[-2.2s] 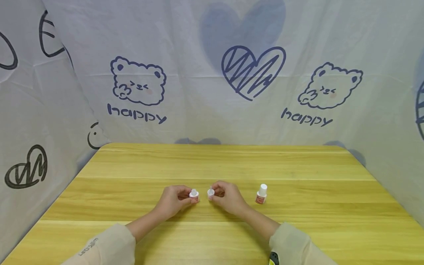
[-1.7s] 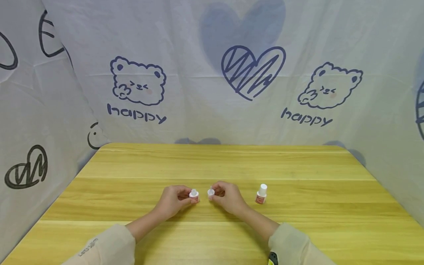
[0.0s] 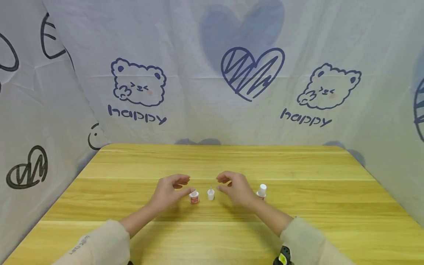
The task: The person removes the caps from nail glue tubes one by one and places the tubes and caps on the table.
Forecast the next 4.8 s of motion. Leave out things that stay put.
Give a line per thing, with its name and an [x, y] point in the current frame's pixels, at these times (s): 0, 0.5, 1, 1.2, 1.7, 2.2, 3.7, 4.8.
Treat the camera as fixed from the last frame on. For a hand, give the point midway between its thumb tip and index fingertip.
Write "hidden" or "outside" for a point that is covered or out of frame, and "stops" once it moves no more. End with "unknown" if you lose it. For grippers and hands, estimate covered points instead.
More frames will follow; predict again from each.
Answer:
left hand: [193, 181] [193, 171] [203, 166] [211, 166] [228, 172] [242, 183] [254, 194] [258, 194]
right hand: [215, 181] [226, 170] [240, 170] [246, 172] [256, 176] [259, 181] [257, 184] [257, 184]

